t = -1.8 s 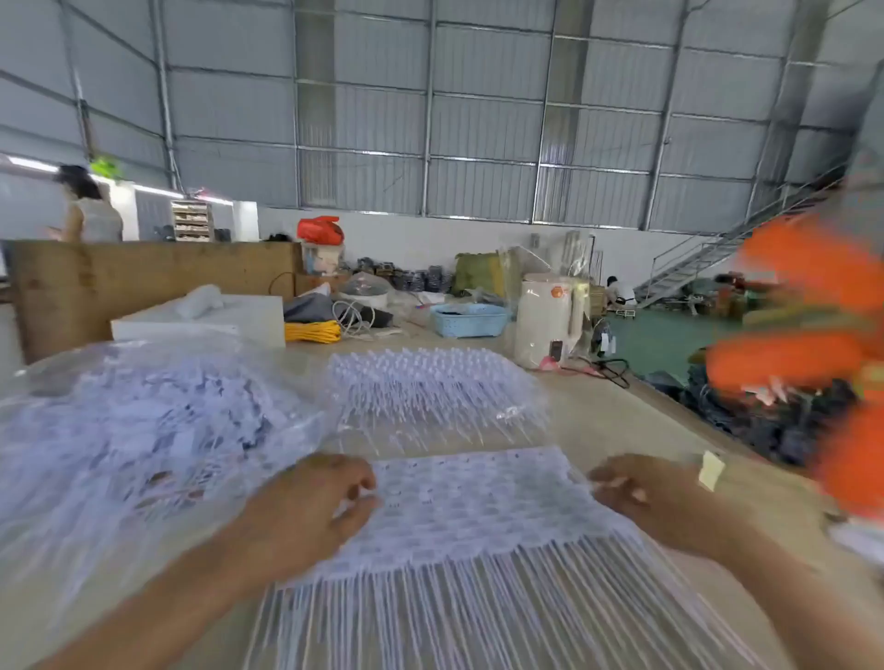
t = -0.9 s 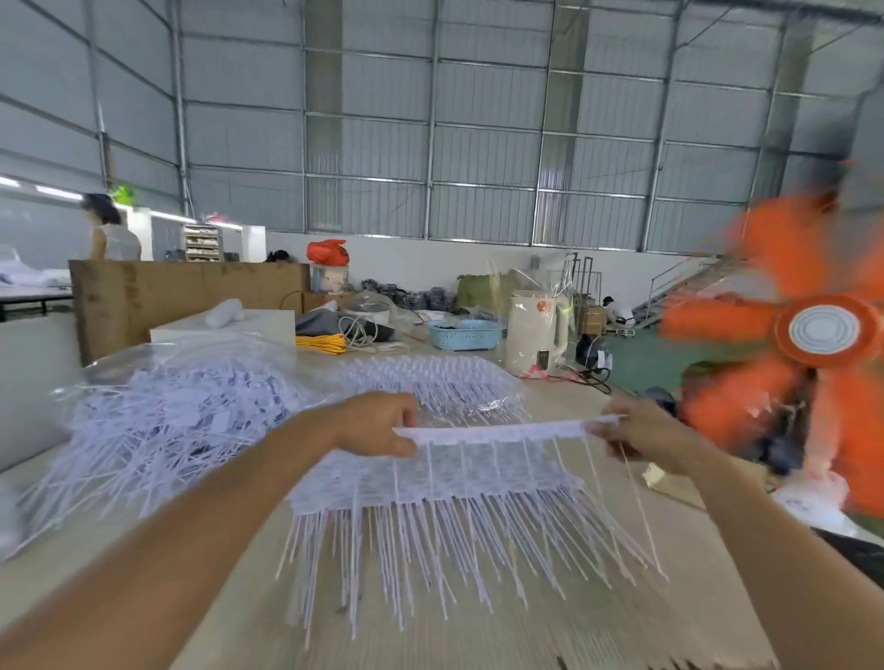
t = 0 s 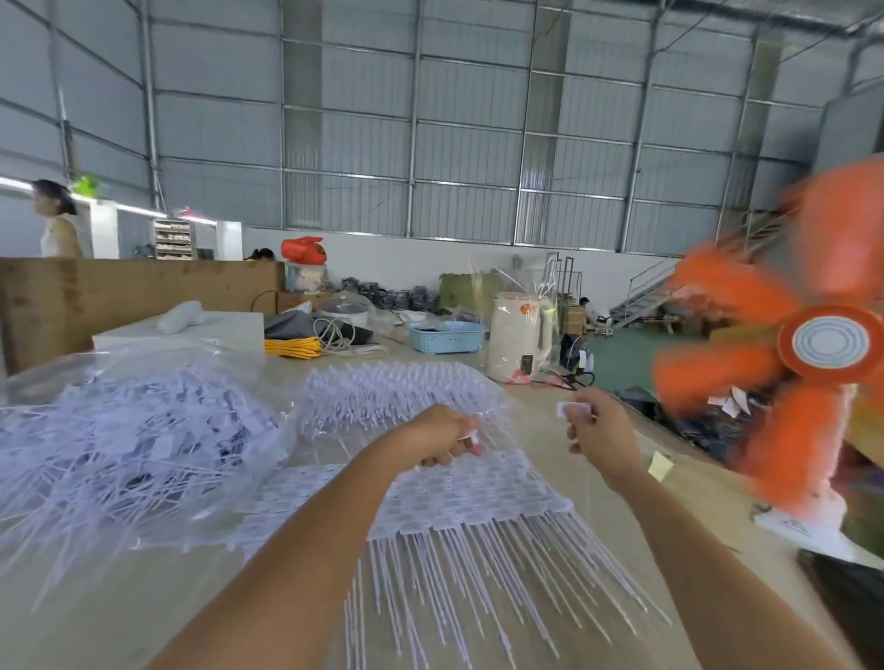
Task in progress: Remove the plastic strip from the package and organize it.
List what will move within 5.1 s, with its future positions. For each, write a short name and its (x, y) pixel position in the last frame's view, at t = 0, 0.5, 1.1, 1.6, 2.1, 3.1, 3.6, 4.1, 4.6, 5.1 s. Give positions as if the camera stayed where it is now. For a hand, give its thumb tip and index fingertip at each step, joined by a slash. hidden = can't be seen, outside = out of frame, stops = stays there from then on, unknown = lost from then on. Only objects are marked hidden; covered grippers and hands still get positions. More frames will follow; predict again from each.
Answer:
white plastic tag-tie strip: (449, 445) (459, 444) (447, 441) (464, 421) (461, 426) (442, 451) (458, 444) (453, 440) (446, 451) (416, 383)
left hand: (480, 419)/(479, 451) (476, 465)/(470, 424) (448, 436)/(439, 450) (452, 417)/(458, 426) (469, 426)/(452, 441) (457, 454)/(480, 453) (454, 450)/(462, 446) (452, 444)/(446, 455) (446, 452)/(448, 461) (409, 407)/(410, 422)
right hand: (570, 409)/(561, 411) (470, 431)/(474, 435) (467, 443)/(470, 441) (489, 407)/(493, 409) (477, 420)/(473, 418) (529, 478)/(540, 479) (475, 431)/(477, 432) (458, 447)/(459, 445) (511, 370)/(514, 362) (406, 368)/(408, 376)

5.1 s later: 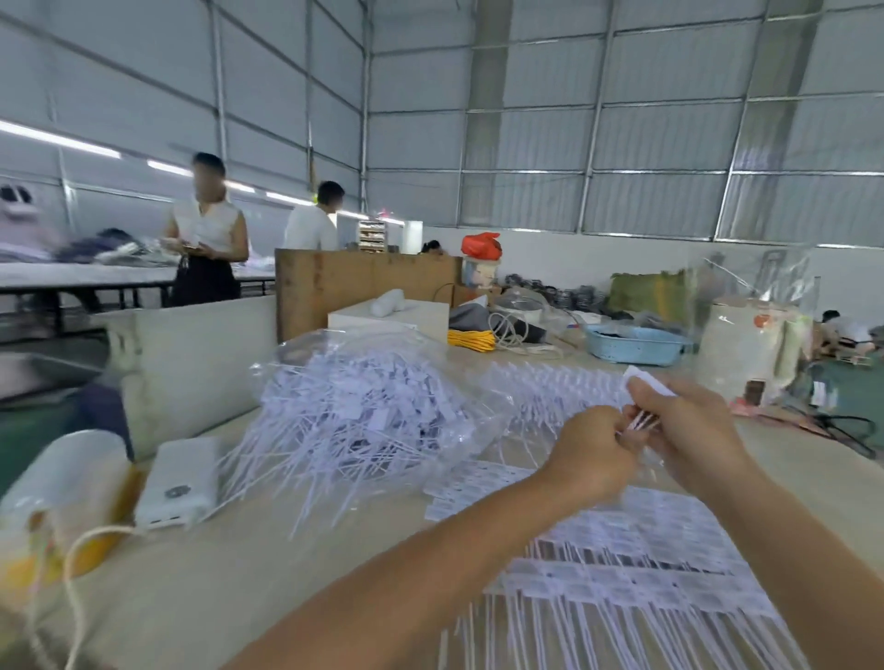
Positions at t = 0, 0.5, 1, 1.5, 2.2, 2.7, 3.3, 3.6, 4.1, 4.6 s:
white plastic tag-tie strip: hidden hidden hidden (572, 533) (645, 486) (639, 500) (728, 501) (682, 510) (658, 495) (710, 453)
small bunch of white tag ties: hidden hidden hidden hidden hidden hidden (561, 487) (569, 503) (571, 491) (571, 487)
left hand: (634, 429)/(629, 446) (366, 400)/(373, 406) (431, 392)/(423, 386) (479, 502)/(479, 494) (591, 490)/(588, 471) (596, 480)/(598, 486) (591, 466)/(579, 470) (587, 444)/(606, 482) (603, 464)/(595, 480) (580, 456)/(588, 468)
right hand: (628, 380)/(632, 390) (578, 428)/(577, 427) (641, 502)/(640, 502) (639, 526)/(625, 504) (666, 478)/(647, 455) (593, 486)/(599, 503) (615, 475)/(624, 487) (599, 486)/(585, 465) (601, 482)/(606, 495) (664, 439)/(666, 454)

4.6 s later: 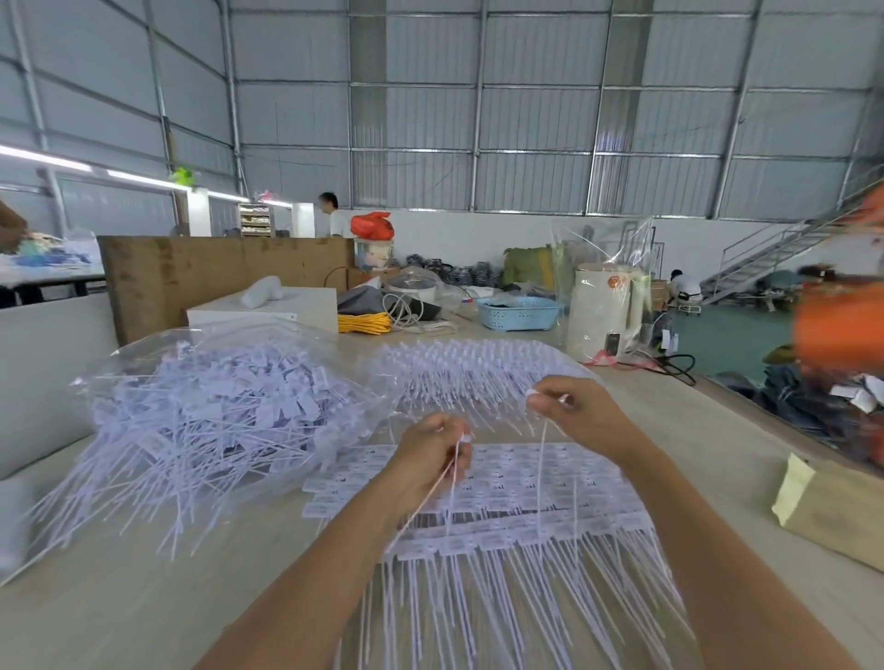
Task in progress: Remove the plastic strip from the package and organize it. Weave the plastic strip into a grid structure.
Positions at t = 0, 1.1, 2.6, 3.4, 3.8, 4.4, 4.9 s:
white plastic tag-tie strip: (566, 403) (582, 382) (537, 463) (485, 442) (487, 431) (498, 421) (501, 431)
small bunch of white tag ties: (453, 456) (473, 415) hidden hidden hidden hidden hidden
left hand: (460, 425)/(466, 436) (499, 377)/(490, 398) (496, 480)/(480, 458) (478, 424)/(474, 450) (478, 418)/(467, 427) (486, 427)/(484, 420) (483, 419)/(480, 435)
right hand: (528, 397)/(532, 410) (543, 364)/(557, 387) (533, 456)/(542, 461) (486, 448)/(472, 423) (481, 440)/(477, 444) (487, 418)/(489, 426) (489, 433)/(486, 430)

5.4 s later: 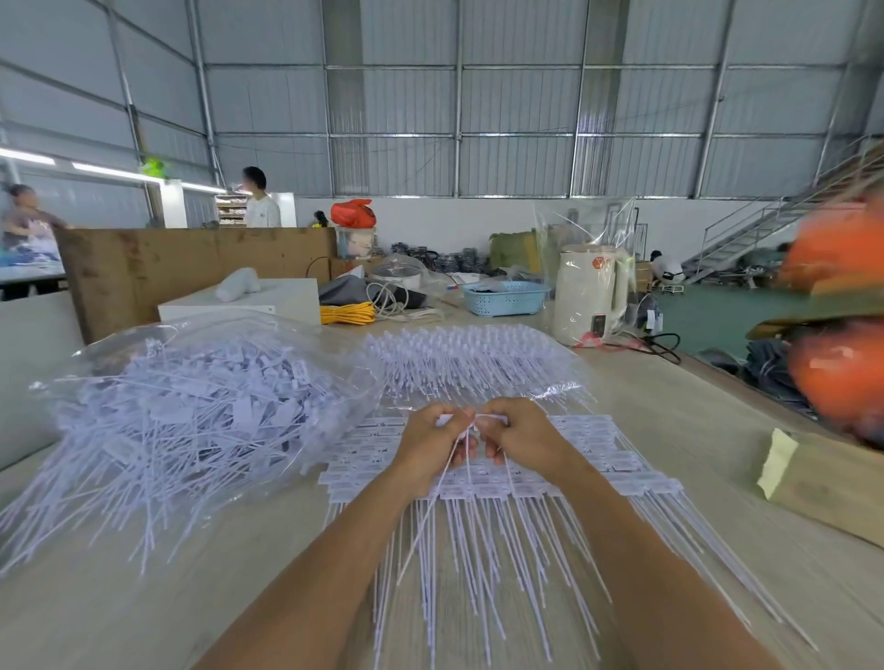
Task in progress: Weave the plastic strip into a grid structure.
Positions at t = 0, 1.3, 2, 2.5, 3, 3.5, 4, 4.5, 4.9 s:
white plastic tag-tie strip: (486, 420) (512, 383) (257, 299) hidden hidden hidden hidden hidden hidden
white plastic tag-tie strip: hidden hidden hidden (461, 466) (505, 469) (511, 443) (519, 447) (587, 427) (574, 415)
left hand: (472, 410)/(467, 422) (510, 425)/(508, 427) (226, 338)/(242, 330) (284, 379)/(278, 365) (460, 462)/(456, 459) (439, 434)/(430, 434) (445, 407)/(437, 428) (442, 427)/(433, 438) (423, 399)/(406, 415)
right hand: (479, 417)/(479, 432) (500, 385)/(500, 365) (461, 437)/(460, 427) (430, 482)/(431, 457) (506, 497)/(483, 470) (438, 449)/(455, 462) (449, 428)/(457, 447) (453, 427)/(454, 441) (480, 389)/(488, 409)

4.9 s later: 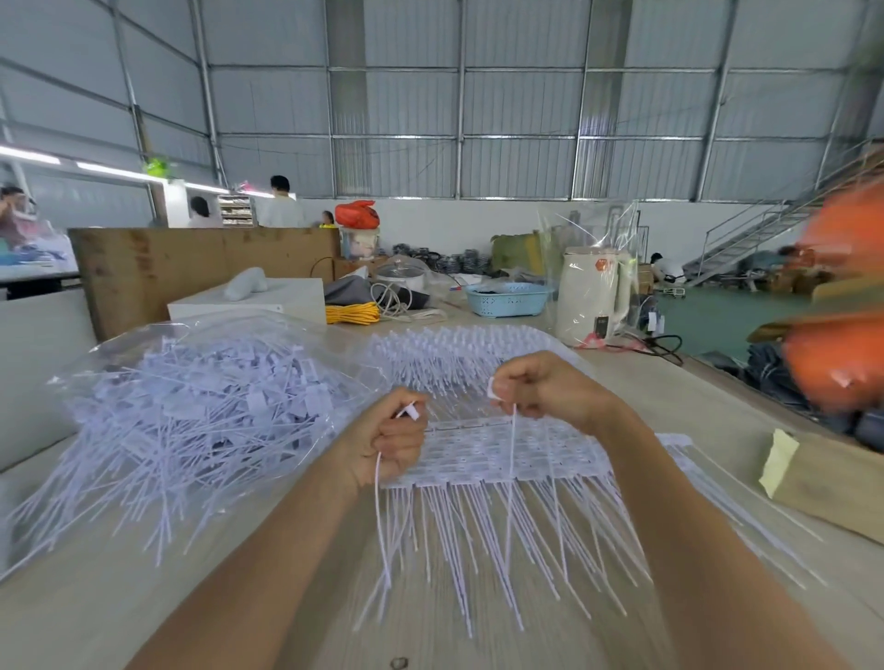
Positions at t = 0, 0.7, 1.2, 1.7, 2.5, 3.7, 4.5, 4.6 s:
white plastic tag-tie strip: (580, 412) (553, 442) (564, 449) (571, 418) (576, 436) (603, 463) (589, 472) (591, 471)
small bunch of white tag ties: (398, 428) (428, 433) (429, 437) (422, 439) (447, 434) (404, 349) hidden hidden
left hand: (432, 396)/(416, 411) (450, 406)/(458, 411) (456, 399)/(454, 425) (458, 410)/(451, 424) (461, 395)/(471, 422) (436, 303)/(424, 327) (321, 406)/(327, 369) (327, 388)/(328, 353)
right hand: (488, 387)/(496, 406) (470, 412)/(477, 437) (458, 426)/(457, 432) (455, 424)/(449, 428) (468, 424)/(461, 401) (499, 429)/(505, 439) (484, 452)/(490, 464) (484, 451)/(489, 462)

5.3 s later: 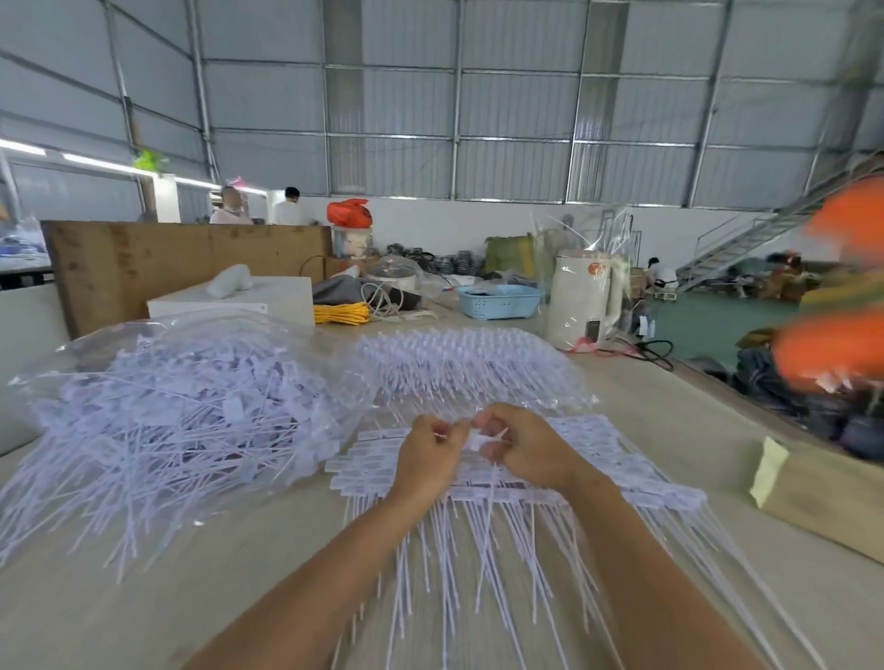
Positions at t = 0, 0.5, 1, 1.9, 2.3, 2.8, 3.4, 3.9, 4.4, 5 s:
white plastic tag-tie strip: (587, 470) (613, 361) (553, 463) (568, 473) (569, 455) (560, 454) (545, 459) (554, 454) (545, 433) (504, 437)
left hand: (465, 418)/(455, 434) (485, 479)/(487, 484) (451, 422)/(463, 434) (462, 414)/(456, 459) (456, 438)/(446, 466) (443, 404)/(472, 428) (465, 416)/(471, 450) (473, 433)/(471, 445) (446, 407)/(455, 413) (463, 408)/(472, 427)
right hand: (482, 447)/(471, 430) (466, 341)/(466, 336) (474, 424)/(463, 415) (460, 446)/(472, 462) (461, 462)/(461, 472) (460, 414)/(463, 417) (463, 434)/(474, 458) (462, 442)/(468, 456) (457, 402)/(454, 410) (488, 390)/(475, 417)

